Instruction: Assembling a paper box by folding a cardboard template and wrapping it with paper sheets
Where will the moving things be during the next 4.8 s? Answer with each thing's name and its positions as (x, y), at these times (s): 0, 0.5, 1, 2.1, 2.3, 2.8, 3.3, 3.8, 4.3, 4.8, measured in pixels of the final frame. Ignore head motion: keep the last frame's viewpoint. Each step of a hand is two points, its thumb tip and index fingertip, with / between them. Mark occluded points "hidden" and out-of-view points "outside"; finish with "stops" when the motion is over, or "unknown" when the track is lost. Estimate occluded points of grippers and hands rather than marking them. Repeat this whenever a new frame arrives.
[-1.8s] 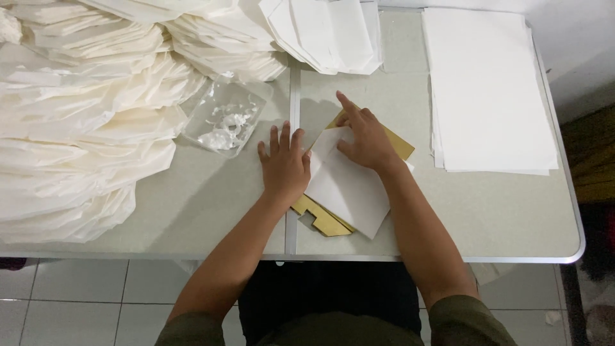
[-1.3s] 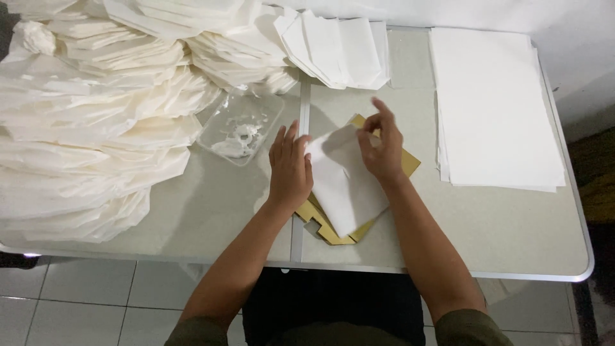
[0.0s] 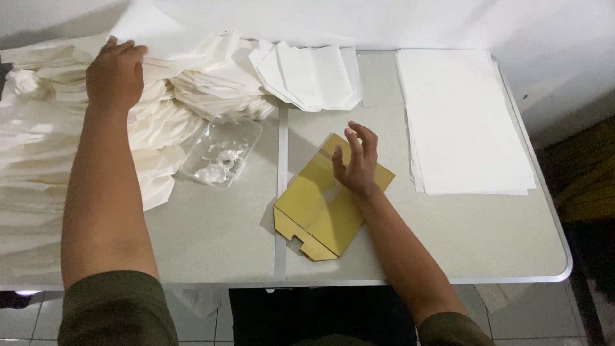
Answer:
yellow cardboard template: (330, 198) (330, 198) (337, 188) (313, 185) (302, 172) (306, 187) (318, 178) (318, 181) stops
folded white paper bag: (154, 35) (140, 59) stops
white paper sheet: (461, 120) (461, 120) (461, 120) (460, 140) (454, 134) (395, 208) (373, 214) stops
white paper sheet: hidden hidden hidden (433, 184) (432, 167) (432, 167) (432, 167) (455, 124) (459, 115) (459, 115)
left hand: (135, 60)/(145, 46) (196, 82)/(202, 46) (339, 210)/(334, 168) (309, 183)/(292, 141) (296, 170)/(290, 150) (289, 171)/(293, 160) (301, 169)/(306, 161) (303, 172)/(309, 164) (304, 177)/(313, 165) (305, 177)/(312, 167)
right hand: (339, 144)/(346, 131) (343, 139)/(347, 122) (398, 141)/(418, 116) (479, 170)/(474, 144) (493, 166)/(487, 148) (366, 246)/(357, 238) (424, 200)/(434, 173) (436, 161)/(454, 128) (422, 156)/(430, 127) (385, 182)/(391, 150)

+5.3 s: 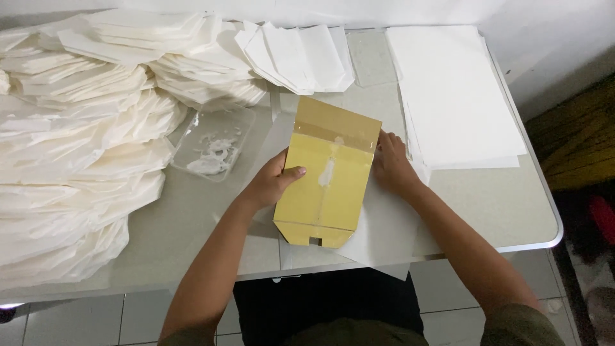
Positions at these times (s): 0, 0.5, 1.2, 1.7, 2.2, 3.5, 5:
yellow cardboard template: (328, 173) (328, 169) (334, 162) (334, 161) (334, 154) (326, 145) (334, 157)
white paper sheet: (365, 200) (330, 193) (333, 176) stops
left hand: (307, 167)/(311, 158) (305, 173)/(295, 143) (302, 166)/(297, 136) (317, 216)/(306, 148) (312, 211)/(304, 148) (302, 204)/(294, 142) (315, 203)/(306, 142)
right hand: (374, 157)/(372, 129) (386, 138)/(397, 105) (358, 158)/(363, 120) (347, 202)/(343, 137) (340, 195)/(341, 136) (366, 162)/(367, 121) (387, 153)/(398, 107)

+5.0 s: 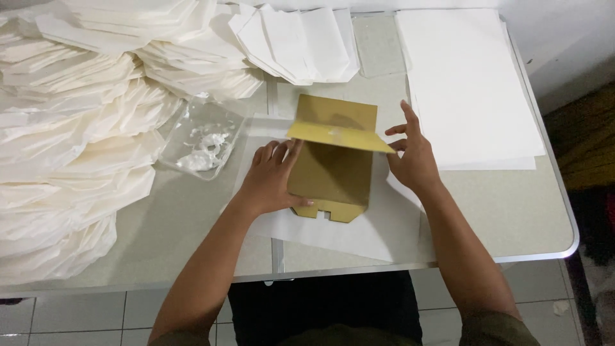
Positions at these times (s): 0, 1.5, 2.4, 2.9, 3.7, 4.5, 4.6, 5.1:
yellow cardboard template: (332, 157) (320, 135) (328, 129) (327, 128) (328, 122) stops
white paper sheet: (325, 187) (325, 187) (325, 187) (325, 187) (325, 187) (325, 187) (325, 187) (334, 175)
left hand: (311, 205)/(303, 139) (310, 200)/(288, 124) (318, 207)/(307, 151) (319, 204)/(307, 152) (318, 209)/(307, 152) (320, 209)/(307, 155) (319, 208)/(307, 154) (287, 178)/(257, 143)
right hand: (391, 154)/(404, 103) (376, 182)/(377, 115) (380, 178)/(382, 114) (381, 179)/(379, 115) (378, 177)/(388, 113) (347, 199)/(351, 147) stops

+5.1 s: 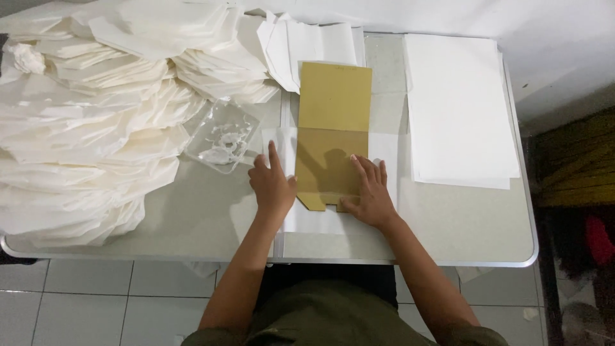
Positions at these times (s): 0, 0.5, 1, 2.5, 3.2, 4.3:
white paper sheet: (332, 181) (332, 182) (338, 188) stops
left hand: (292, 179)/(269, 146) (269, 179)/(251, 154) (305, 188)/(298, 150) (322, 208)/(330, 183) (331, 227)/(322, 193) (312, 248)/(307, 182)
right hand: (342, 201)/(349, 158) (343, 202)/(351, 157) (342, 207)/(355, 159) (329, 207)/(355, 161) (334, 199)/(346, 165) (337, 200)/(345, 166)

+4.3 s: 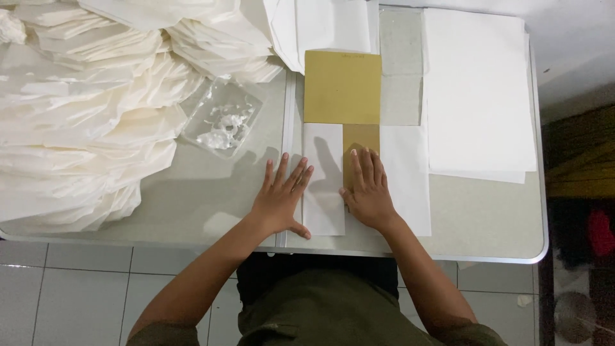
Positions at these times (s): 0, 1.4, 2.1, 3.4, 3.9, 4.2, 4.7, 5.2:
left hand: (315, 238)/(312, 168) (343, 161)/(329, 133) (344, 200)/(335, 168) (336, 189)/(331, 152) (330, 179)/(326, 157) (332, 182)/(326, 149) (328, 184)/(323, 135) (319, 177)/(323, 132)
right hand: (342, 188)/(352, 152) (343, 189)/(357, 153) (344, 186)/(353, 153) (206, 171)/(207, 136) (272, 157)/(275, 121) (336, 152)/(344, 131) (338, 153)/(339, 132) (335, 166)/(335, 145)

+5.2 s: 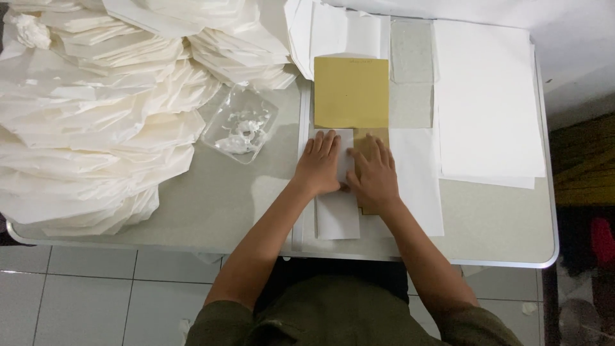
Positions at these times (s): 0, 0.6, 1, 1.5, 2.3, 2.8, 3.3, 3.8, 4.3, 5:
left hand: (333, 182)/(337, 138) (334, 183)/(338, 138) (334, 182)/(338, 138) (335, 183)/(337, 138) (344, 188)/(338, 138) (334, 184)/(338, 138) (339, 186)/(338, 138) (335, 184)/(337, 138) (343, 187)/(338, 137) (350, 191)/(336, 136)
right hand: (350, 171)/(349, 151) (346, 161)/(348, 135) (349, 179)/(350, 157) (348, 180)/(349, 157) (350, 185)/(348, 166) (351, 166)/(349, 149) (352, 168)/(349, 148) (350, 164)/(348, 142) (355, 183)/(348, 164) (352, 184)/(349, 168)

